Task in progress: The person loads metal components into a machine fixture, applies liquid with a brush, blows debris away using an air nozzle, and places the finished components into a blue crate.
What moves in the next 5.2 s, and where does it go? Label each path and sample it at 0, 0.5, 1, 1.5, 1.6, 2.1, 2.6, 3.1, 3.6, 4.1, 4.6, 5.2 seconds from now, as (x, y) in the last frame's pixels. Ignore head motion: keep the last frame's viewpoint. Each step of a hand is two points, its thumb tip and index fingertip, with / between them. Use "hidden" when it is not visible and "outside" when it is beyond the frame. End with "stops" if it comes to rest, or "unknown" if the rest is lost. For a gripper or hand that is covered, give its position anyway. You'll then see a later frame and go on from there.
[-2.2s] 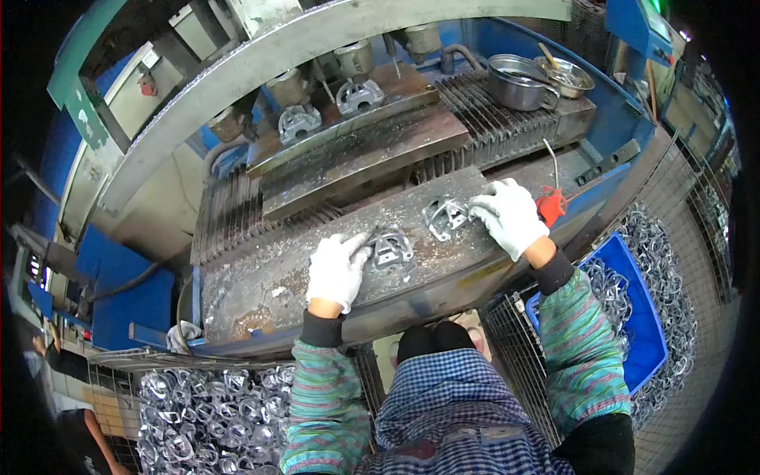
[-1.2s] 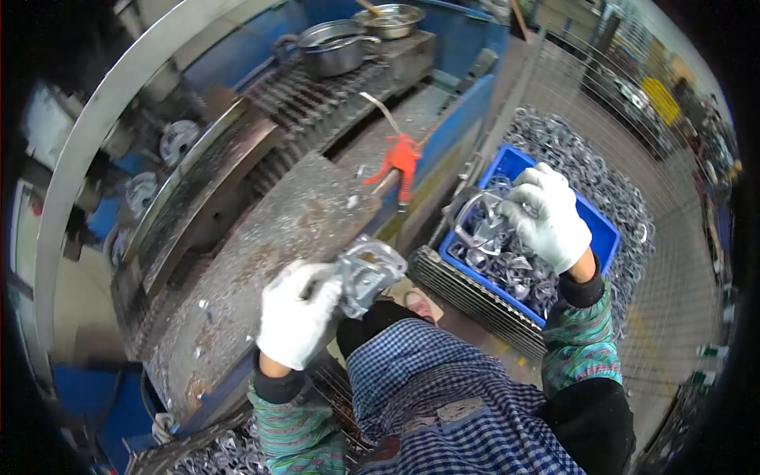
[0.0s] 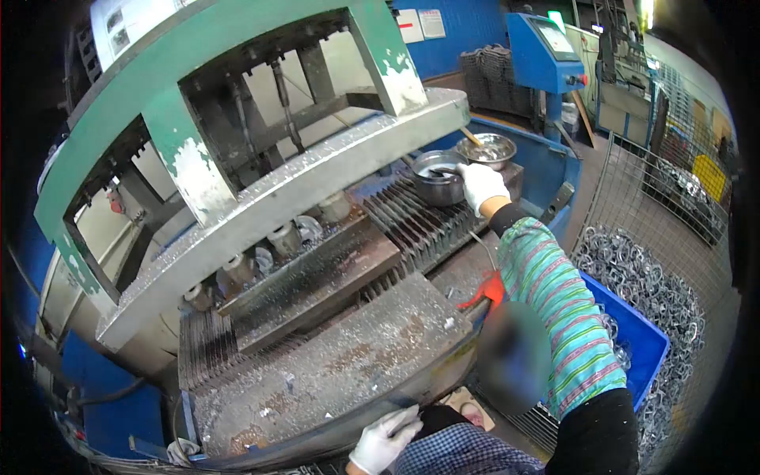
cast metal component: hidden hidden hidden hidden hidden hidden hidden outside outside (233, 471) (220, 413) (237, 424)
cast metal component: hidden hidden hidden hidden hidden hidden hidden hidden outside (246, 458) (252, 401) (256, 409)
dark-handled brush: (445, 171) (449, 168) (289, 266) (318, 197) (345, 182) (446, 173) stops
left hand: (418, 427)/(415, 409) (390, 437)/(386, 423) (384, 451)/(379, 435) (372, 453)/(365, 437) (378, 451)/(371, 435) (357, 443)/(348, 430) outside outside outside outside/(228, 470) (209, 415)/(199, 403) (233, 426)/(225, 410)
right hand: (461, 179)/(460, 168) (462, 172)/(463, 170) (302, 281)/(303, 267) (351, 204)/(355, 193) (382, 189)/(384, 179) (466, 166)/(470, 169) (486, 212)/(479, 194) (532, 280)/(525, 265) (391, 390)/(386, 378) (248, 444)/(249, 437) (258, 386)/(258, 386) (270, 389)/(255, 374)

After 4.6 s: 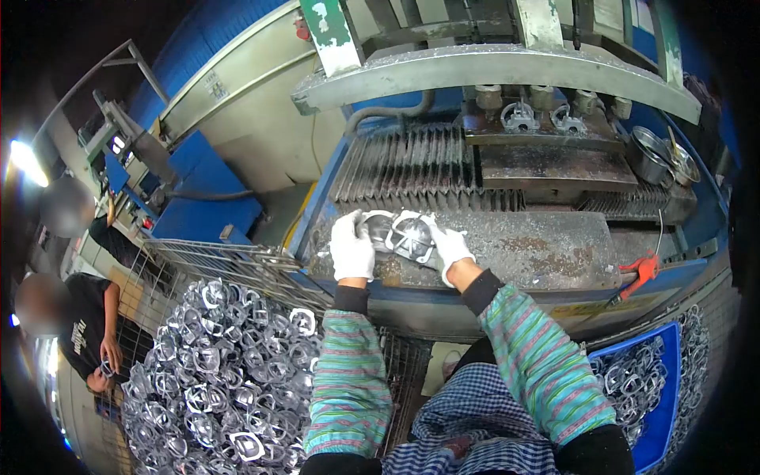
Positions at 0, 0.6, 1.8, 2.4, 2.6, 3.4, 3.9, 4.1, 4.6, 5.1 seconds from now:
cast metal component: (519, 116) (519, 116) (519, 116) (519, 116) (519, 116) (519, 116) (519, 116) (519, 116) (492, 115) (514, 254)
cast metal component: (569, 120) (569, 120) (569, 120) (569, 120) (569, 120) (569, 120) (569, 120) (569, 120) (569, 120) (535, 115)
cast metal component: (376, 230) (386, 249) (374, 245) stops
red air blow gun: (645, 270) (645, 270) (634, 195) (561, 168) (605, 170) (557, 147) (606, 151) (653, 197) (650, 256) (650, 256)
left hand: (360, 228)/(358, 211) (378, 250)/(382, 230) (462, 258)/(455, 236) (467, 308)/(461, 291) (464, 308)/(458, 293) (459, 313)/(452, 297) (471, 292)/(464, 274) (478, 223)/(466, 206) (486, 105)/(475, 109) (512, 250)/(503, 250)
right hand: (427, 225)/(422, 226) (448, 231)/(442, 210) (625, 203)/(636, 192) (557, 181)/(565, 180) (595, 181)/(605, 179) (552, 161)/(560, 159) (598, 166)/(607, 161) (640, 205)/(651, 195) (644, 218)/(660, 205) (543, 109)/(550, 113)

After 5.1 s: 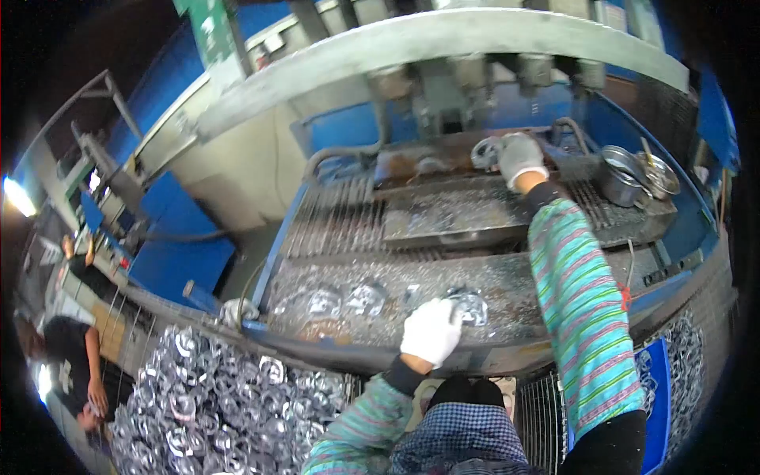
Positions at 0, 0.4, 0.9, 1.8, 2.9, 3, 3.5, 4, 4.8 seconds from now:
cast metal component: (488, 153) (521, 252) (535, 289) stops
cast metal component: (321, 302) (322, 303) (324, 304) (437, 162) stops
cast metal component: (366, 298) (366, 298) (366, 298) hidden (489, 250) (492, 249) (489, 201) (491, 173) (487, 154)
left hand: (460, 309)/(452, 308) (351, 302)/(340, 287) (329, 313)/(316, 289) (432, 160)/(428, 141) (491, 266)/(507, 221) (499, 272)/(509, 235) (479, 206)/(474, 179) (500, 185)/(480, 152) (492, 148)/(484, 133)
right hand: (497, 145)/(505, 148) (548, 250)/(549, 247) (456, 297)/(456, 268) (380, 291)/(362, 301) (502, 267)/(509, 242) (505, 268)/(511, 241) (525, 212)/(524, 178) (650, 284)/(662, 259) (648, 303)/(653, 292)

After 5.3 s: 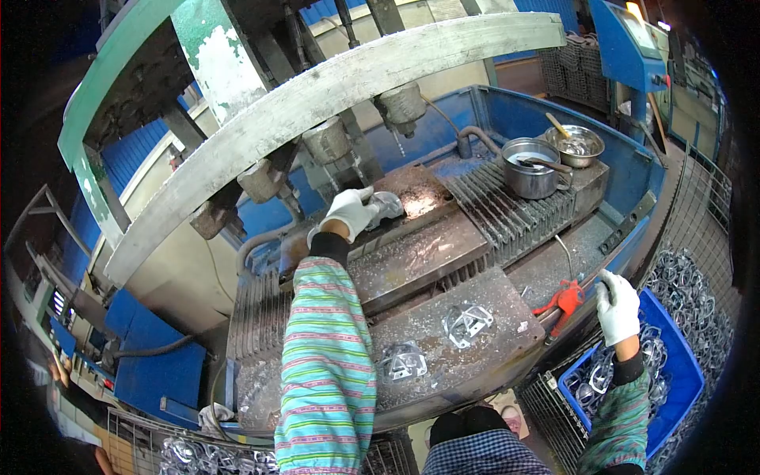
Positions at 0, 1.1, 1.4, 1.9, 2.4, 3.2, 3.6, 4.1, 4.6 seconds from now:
cast metal component: (404, 362) (404, 362) (404, 362) (404, 362) (404, 362) (419, 358) (578, 402) hidden hidden
cast metal component: (467, 324) (467, 324) (467, 324) (467, 324) (467, 324) (480, 337) (607, 390) hidden hidden
left hand: (379, 204)/(370, 190) (374, 215)/(359, 196) (358, 342)/(347, 324) (377, 379)/(370, 364) (384, 370)/(379, 356) (399, 363)/(394, 356) (571, 400)/(568, 389) (570, 410)/(575, 390) (474, 433)/(473, 415)

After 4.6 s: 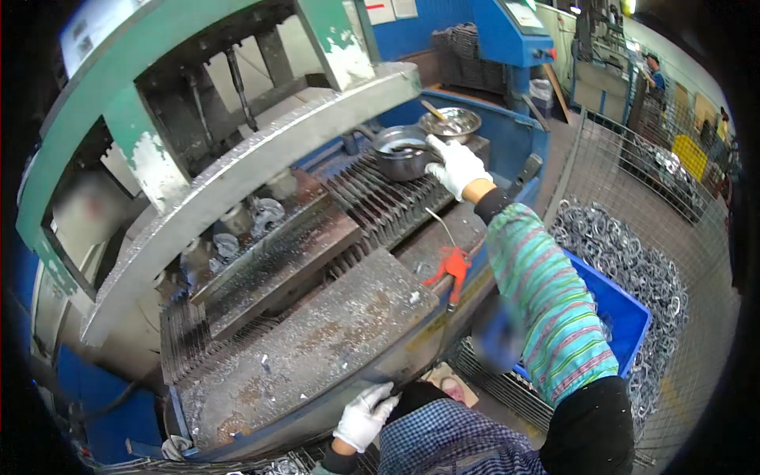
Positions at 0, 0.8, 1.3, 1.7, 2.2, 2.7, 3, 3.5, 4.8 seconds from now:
dark-handled brush: (408, 146) (409, 147) (257, 237) (262, 202) (358, 138) (408, 147) stops
left hand: (395, 401)/(389, 386) (372, 412)/(365, 399) (363, 423)/(356, 408) (355, 425)/(345, 410) (369, 416)/(360, 402) (346, 420)/(338, 407) (296, 437)/(289, 431) outside outside/(253, 473)
right hand: (434, 166)/(434, 141) (424, 148)/(426, 143) (267, 250)/(265, 238) (256, 216)/(257, 205) (375, 147)/(378, 142) (423, 150)/(424, 146) (475, 182)/(471, 170) (510, 208)/(504, 200) (354, 376)/(336, 354)

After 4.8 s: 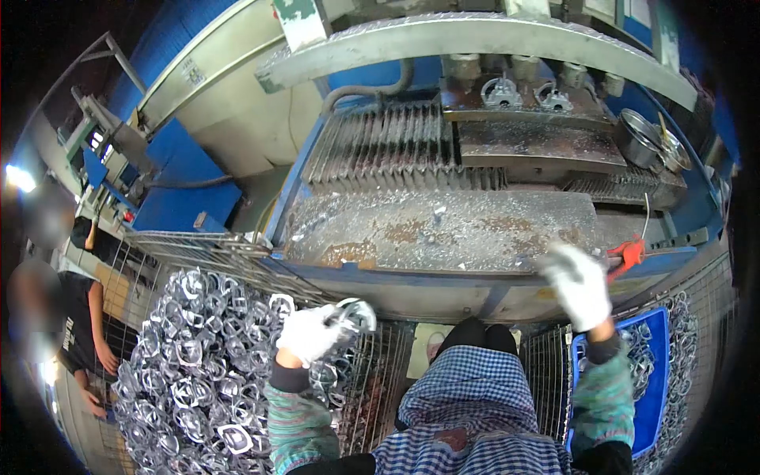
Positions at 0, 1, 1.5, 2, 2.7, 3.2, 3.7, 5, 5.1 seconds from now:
cast metal component: (501, 93) (501, 93) (501, 93) (501, 93) (501, 93) (501, 93) (501, 93) (473, 91) (475, 85)
cast metal component: (338, 323) (365, 221) (354, 222) (369, 230) (369, 230) (369, 230) (369, 230) (369, 230) hidden
cast metal component: (357, 316) (402, 225) (402, 225) (402, 225) (402, 225) (402, 225) (402, 225) hidden hidden
red air blow gun: (629, 254) (629, 254) (628, 250) (607, 163) (604, 169) (606, 183) (608, 156) (653, 238) (653, 238)
left hand: (350, 324)/(340, 313) (384, 227)/(362, 205) (368, 222)/(339, 209) (413, 260)/(401, 235) (421, 299)/(407, 282) (430, 302)/(419, 287) (427, 303)/(418, 288) (463, 85)/(448, 92) (465, 79)/(450, 85)
right hand: (557, 275)/(557, 245) (495, 236)/(512, 197) (620, 254)/(640, 251) (597, 171)/(610, 162) (591, 176)/(604, 171) (592, 188)/(603, 185) (590, 163)/(603, 159) (635, 227)/(653, 216) (619, 177)/(632, 160)

